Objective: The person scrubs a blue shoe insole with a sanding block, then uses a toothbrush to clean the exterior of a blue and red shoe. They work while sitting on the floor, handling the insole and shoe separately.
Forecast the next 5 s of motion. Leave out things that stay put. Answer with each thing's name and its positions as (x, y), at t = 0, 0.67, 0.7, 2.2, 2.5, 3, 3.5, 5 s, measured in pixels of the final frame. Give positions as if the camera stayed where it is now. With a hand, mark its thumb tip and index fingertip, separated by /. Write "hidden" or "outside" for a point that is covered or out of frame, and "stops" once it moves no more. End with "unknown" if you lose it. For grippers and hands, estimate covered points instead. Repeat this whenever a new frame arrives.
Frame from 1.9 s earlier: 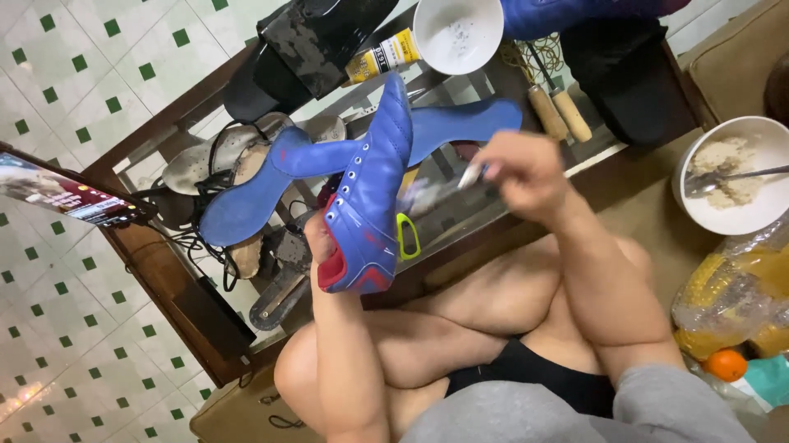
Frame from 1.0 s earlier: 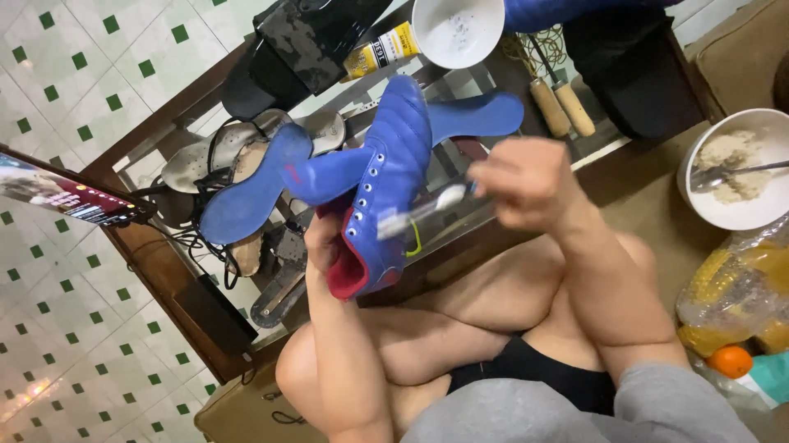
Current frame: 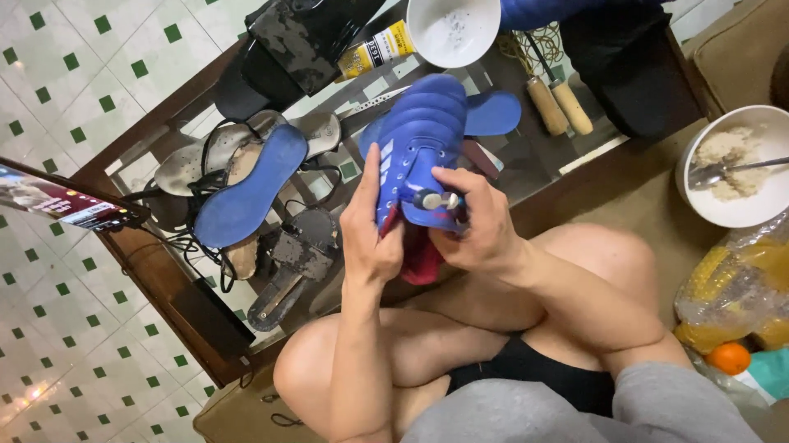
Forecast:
blue and red shoe: (419, 172) (418, 204) (415, 208) (390, 221) (389, 221) (386, 226) (386, 227) (397, 219)
toothbrush: (439, 201) (459, 270) (462, 275) (442, 165) (425, 194) (460, 140) (458, 146) (444, 141)
left hand: (400, 220)/(375, 147) (402, 260)/(376, 149) (394, 257)/(374, 149) (322, 208)/(407, 172) (317, 206)/(400, 171) (306, 203)/(411, 179) (307, 202)/(412, 182) (354, 221)/(394, 157)
right hand: (431, 209)/(432, 164) (452, 228)/(425, 226) (448, 231)/(425, 230) (463, 172)/(461, 171) (440, 187)/(440, 194) (478, 139)/(473, 145) (475, 153)/(466, 159) (467, 142)/(463, 148)

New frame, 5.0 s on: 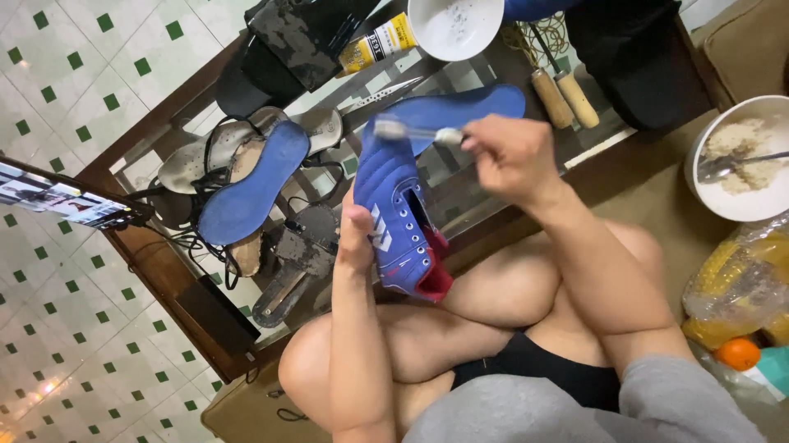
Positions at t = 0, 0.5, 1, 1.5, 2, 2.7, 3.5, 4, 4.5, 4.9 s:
blue and red shoe: (397, 214) (392, 210) (385, 207) (380, 208) (378, 210) (378, 211) (380, 214) (381, 221) (377, 230) (372, 238)
toothbrush: (444, 135) (438, 166) (426, 148) (418, 176) (420, 139) (423, 146) (420, 161) (425, 191) (440, 188) (445, 218)
left hand: (354, 216)/(394, 152) (354, 216)/(399, 145) (341, 223)/(364, 150) (320, 223)/(369, 151) (316, 222)/(377, 163) (327, 220)/(365, 159) (324, 216)/(368, 162) (318, 219)/(395, 175) (303, 198)/(394, 178) (301, 191)/(387, 177)
right hand: (467, 136)/(463, 142) (455, 163)/(454, 170) (442, 162)/(435, 156) (433, 184)/(425, 180) (436, 156)/(436, 154) (438, 163)/(432, 161) (435, 170)/(429, 170) (441, 188)/(438, 191) (458, 183)/(477, 200) (463, 207)/(473, 223)

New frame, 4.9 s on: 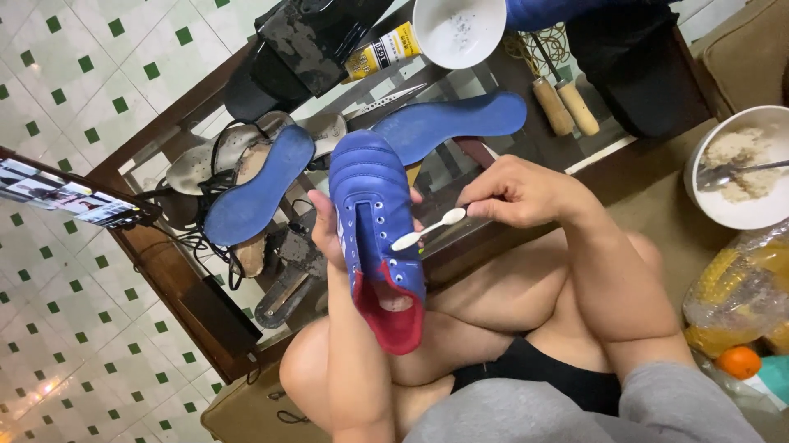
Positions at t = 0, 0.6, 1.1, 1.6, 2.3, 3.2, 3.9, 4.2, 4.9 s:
toothbrush: (450, 218) (450, 210) (444, 199) (448, 170) (448, 184) (446, 170) (462, 224) (454, 165) (453, 220)
left hand: (307, 188)/(393, 176) (309, 188)/(390, 176) (311, 184)/(386, 178) (309, 184)/(391, 180) (311, 187)/(387, 183) (310, 183)/(394, 178) (316, 181)/(400, 180) (316, 184)/(404, 179) (325, 184)/(404, 184)
right hand: (468, 207)/(478, 223) (469, 201)/(476, 214) (462, 194)/(467, 210) (464, 170)/(470, 191) (464, 179)/(458, 190) (463, 171)/(452, 179) (476, 214)/(480, 227) (475, 167)/(470, 185) (478, 210)/(462, 218)

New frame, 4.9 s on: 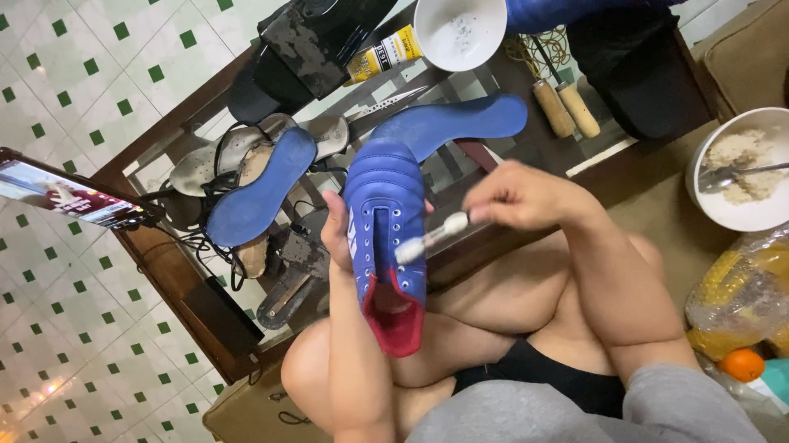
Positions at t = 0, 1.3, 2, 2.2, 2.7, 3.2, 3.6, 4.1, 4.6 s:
blue and red shoe: (387, 242) (402, 232) (399, 220) (395, 215) (394, 216) (389, 217) stops
toothbrush: (452, 224) (440, 191) (428, 178) (439, 138) (431, 174) (425, 166) (427, 163) (436, 150) (429, 180)
left hand: (325, 188)/(404, 188) (346, 187)/(391, 159) (344, 209)/(372, 147) (340, 215)/(364, 159) (339, 214)/(365, 169) (329, 218)/(364, 173) (329, 221)/(367, 177) (321, 215)/(360, 175) (320, 212)/(357, 166)
right hand: (477, 213)/(462, 222) (464, 186)/(464, 194) (450, 184)/(442, 186) (458, 156)/(454, 157) (446, 185)/(440, 184) (441, 179)/(439, 173) (443, 173)/(450, 184) (453, 166)/(450, 161) (448, 191)/(447, 179)

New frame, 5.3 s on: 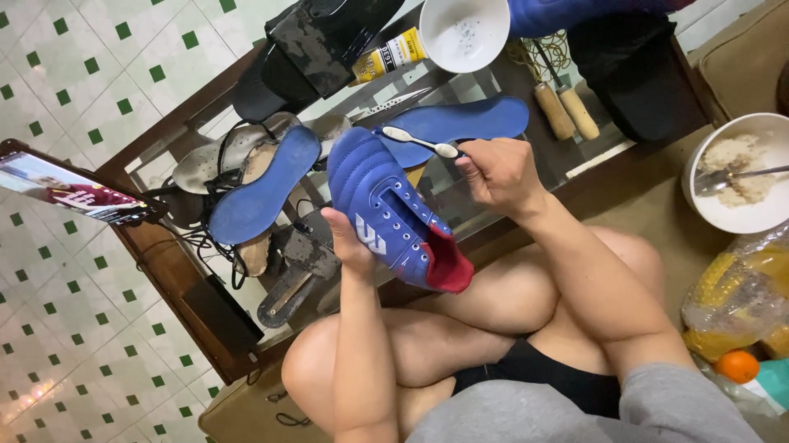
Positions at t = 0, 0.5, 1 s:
toothbrush: (441, 149) (441, 181) (436, 189)
right hand: (459, 163)/(456, 155) (459, 188)/(452, 181) (454, 193)/(450, 184)

